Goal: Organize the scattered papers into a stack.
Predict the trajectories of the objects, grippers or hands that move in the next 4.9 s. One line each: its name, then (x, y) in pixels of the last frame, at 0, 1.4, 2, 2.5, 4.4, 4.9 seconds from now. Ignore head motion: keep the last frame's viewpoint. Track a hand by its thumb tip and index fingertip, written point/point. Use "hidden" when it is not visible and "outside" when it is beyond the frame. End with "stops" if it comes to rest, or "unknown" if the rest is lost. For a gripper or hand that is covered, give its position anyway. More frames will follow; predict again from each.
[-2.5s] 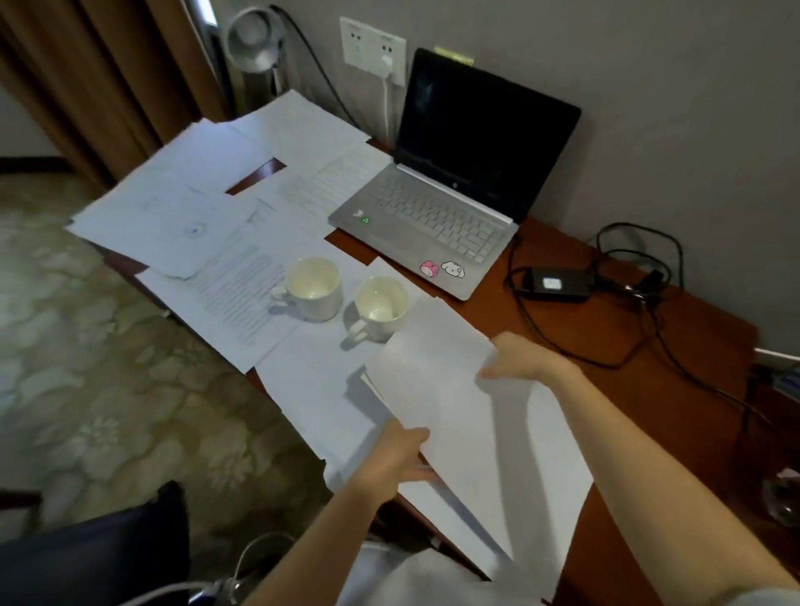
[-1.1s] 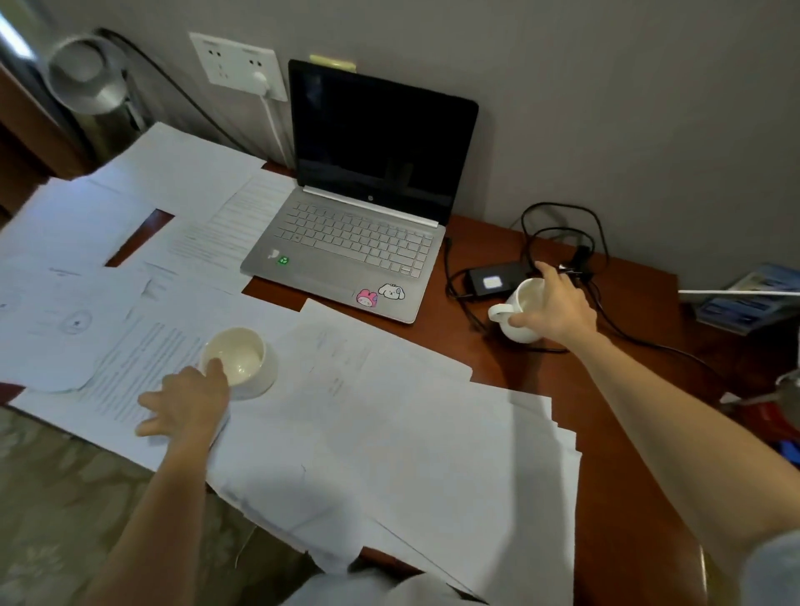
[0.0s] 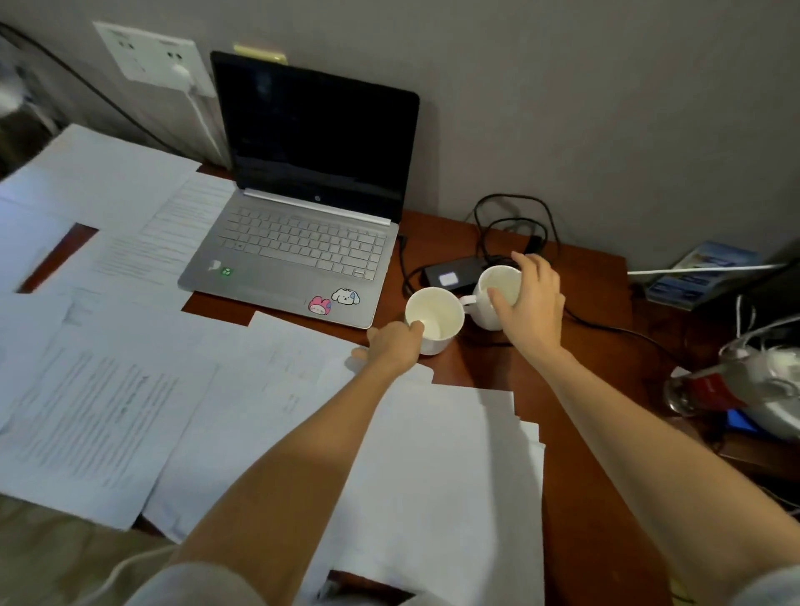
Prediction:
stack of white papers: (438, 481) (400, 413) (270, 446) (256, 480) hidden (85, 383)
left hand: (410, 321)/(405, 343) (264, 349)/(295, 359) (151, 398)/(182, 390) (148, 501)/(122, 505) unknown
right hand: (493, 289)/(516, 255) (403, 284)/(415, 287) (293, 352)/(304, 352) (280, 390)/(282, 358) unknown

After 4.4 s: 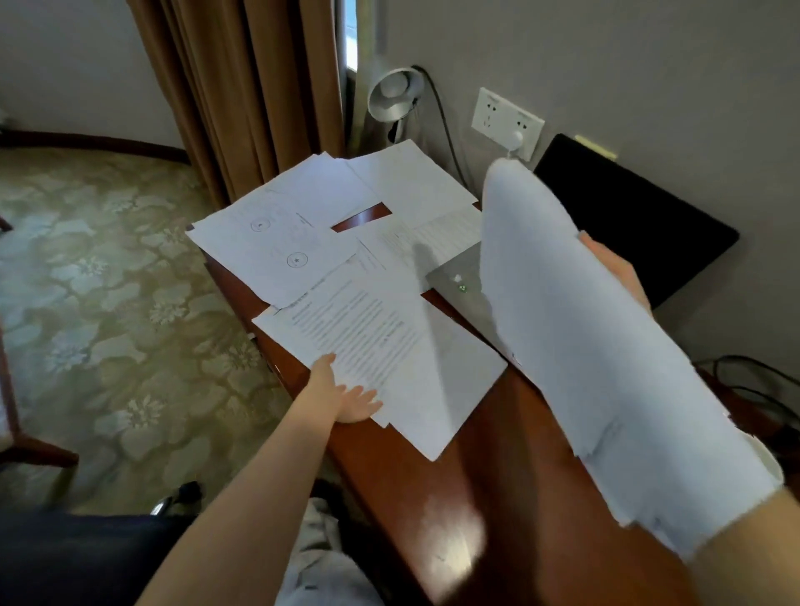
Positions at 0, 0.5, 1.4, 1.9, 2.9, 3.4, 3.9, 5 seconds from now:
stack of white papers: hidden (360, 315) (399, 370) (414, 314) (295, 314) (294, 213) (348, 15) (356, 149)
paper sheet with circle diagrams: (272, 244) (272, 244) (272, 244) (300, 259) hidden hidden hidden hidden

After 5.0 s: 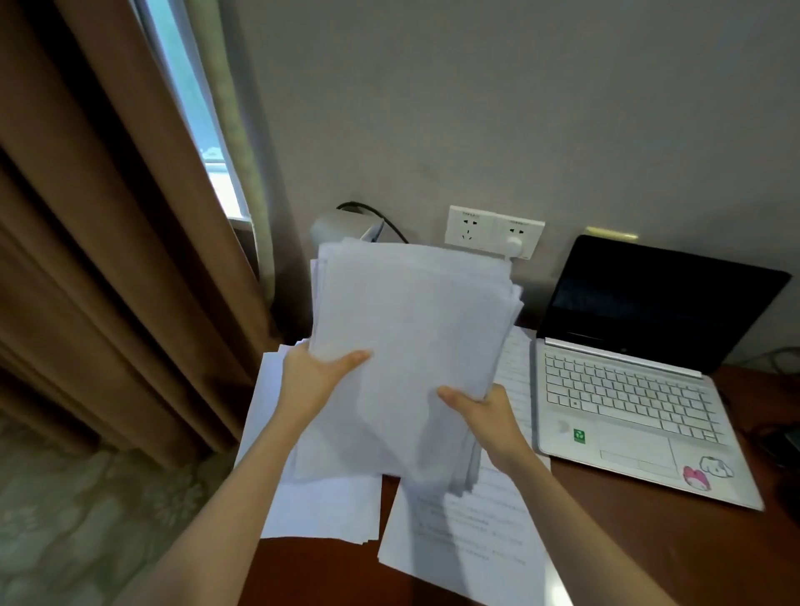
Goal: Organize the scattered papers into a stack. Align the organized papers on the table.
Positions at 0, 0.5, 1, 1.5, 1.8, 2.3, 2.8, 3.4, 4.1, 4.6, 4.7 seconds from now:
stack of white papers: (402, 362) (318, 440) (315, 447) (322, 497) (322, 483) (322, 511) (339, 478) (338, 421) (394, 459) (434, 487) (432, 495)
few blank white sheets: (413, 326) (413, 326) (413, 326) (402, 343) (396, 342) (382, 380) hidden hidden hidden hidden hidden
printed text sheet: (516, 375) (516, 375) (516, 375) (516, 375) (516, 375) (516, 375) (516, 375) (483, 376) hidden hidden hidden
printed text sheet: (469, 537) (469, 537) (469, 537) (469, 537) (469, 537) (469, 537) (469, 537) (483, 522) hidden hidden hidden
left hand: (367, 350)/(341, 338) (273, 397)/(270, 401) (282, 408)/(270, 406) (285, 459)/(286, 448) (283, 461)/(284, 451) (294, 448)/(298, 442) (299, 448)/(292, 439) (278, 402)/(282, 399) unknown
right hand: (437, 387)/(442, 373) (373, 425)/(369, 421) (376, 427)/(394, 410) (425, 410)/(415, 368) (427, 378)/(413, 353) (434, 370)/(425, 371) (436, 432)/(441, 438) (442, 460)/(447, 404) unknown

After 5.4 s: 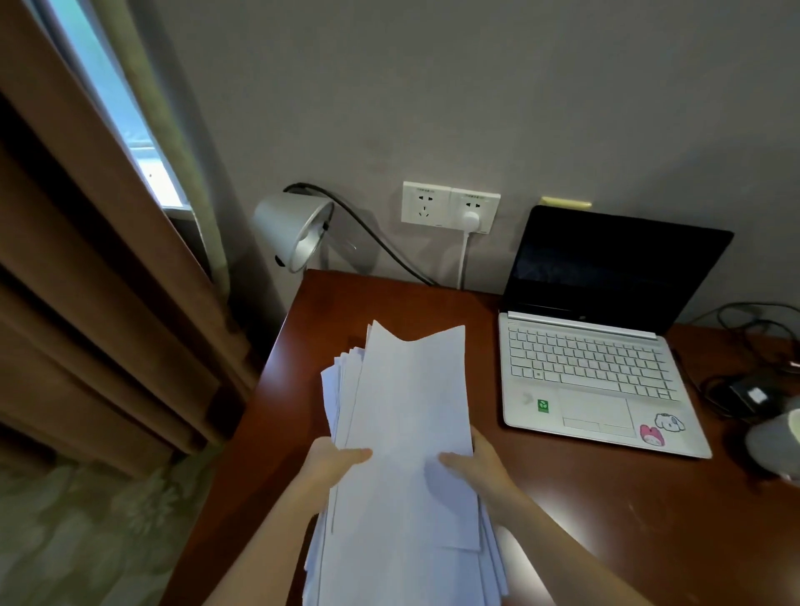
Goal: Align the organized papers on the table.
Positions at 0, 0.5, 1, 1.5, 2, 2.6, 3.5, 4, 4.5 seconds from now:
stack of white papers: (406, 469) (417, 259) (409, 368) (404, 379) (416, 385) (415, 393) (397, 318) (416, 419) (416, 430)
left hand: (372, 452)/(358, 451) (342, 321)/(322, 294) (348, 360)/(314, 326) (353, 357)/(331, 325) (366, 371)/(324, 316) (362, 361)/(335, 325) (277, 335)/(262, 309) (343, 413)/(323, 382) (335, 409)/(313, 381)
right hand: (441, 460)/(441, 431) (467, 325)/(493, 276) (471, 375)/(483, 340) (445, 395)/(456, 363) (473, 385)/(485, 337) (459, 398)/(469, 362) (521, 360)/(518, 345) (493, 431)/(493, 401) (502, 449)/(501, 413)

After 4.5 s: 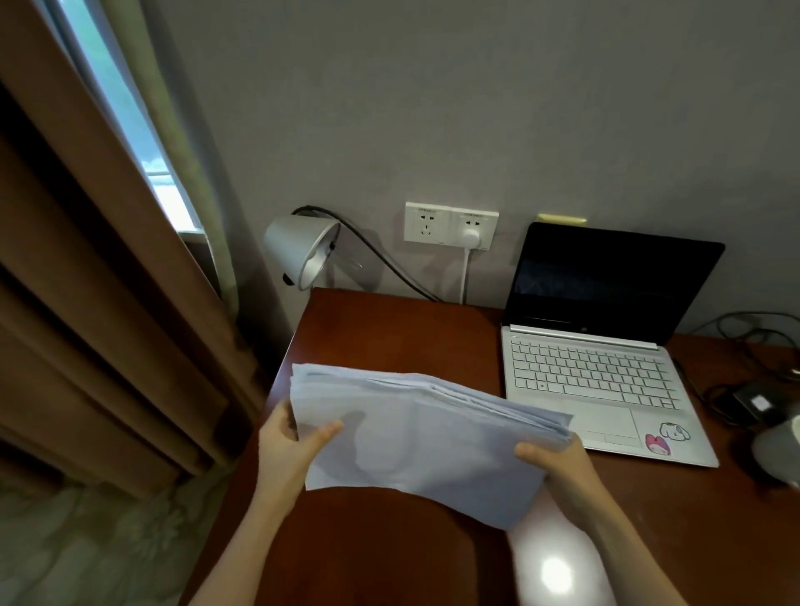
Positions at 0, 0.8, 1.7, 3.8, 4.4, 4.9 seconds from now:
stack of white papers: (422, 440) (422, 461) (403, 470) (415, 408) (420, 421) (408, 433)
left hand: (344, 421)/(322, 393) (319, 382)/(304, 381) (259, 415)/(286, 404) (365, 378)/(346, 339) (373, 406)/(335, 357) (375, 425)/(352, 384)
right hand: (507, 457)/(505, 422) (510, 481)/(511, 446) (399, 436)/(414, 445) (458, 418)/(466, 379) (460, 445)/(467, 406) (431, 426)/(415, 382)

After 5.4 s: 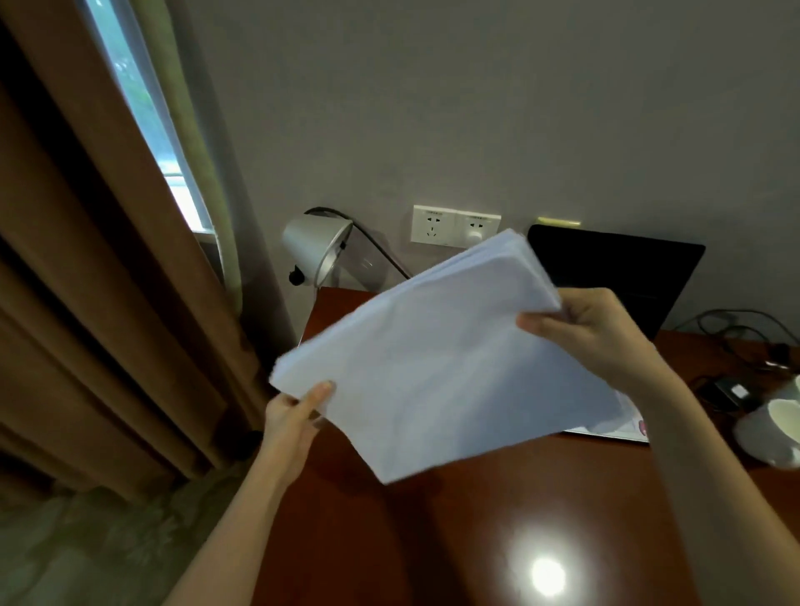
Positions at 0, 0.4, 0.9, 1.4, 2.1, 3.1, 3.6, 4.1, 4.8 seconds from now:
stack of white papers: (444, 362) (446, 436) (443, 439) (439, 441) (437, 433) (442, 394) (444, 396) (445, 409) (452, 360)
left hand: (335, 385)/(325, 367) (377, 423)/(365, 398) (379, 423)/(356, 405) (374, 432)/(355, 418) (458, 382)/(446, 376) (411, 370)/(399, 354) (408, 374)/(395, 350) (405, 419)/(385, 394) (347, 402)/(331, 385)
right hand: (515, 319)/(516, 328) (519, 442)/(523, 405) (504, 463)/(513, 430) (522, 453)/(525, 424) (470, 423)/(468, 390) (478, 397)/(487, 387) (478, 401)/(485, 388) (525, 368)/(513, 337) (546, 332)/(540, 332)

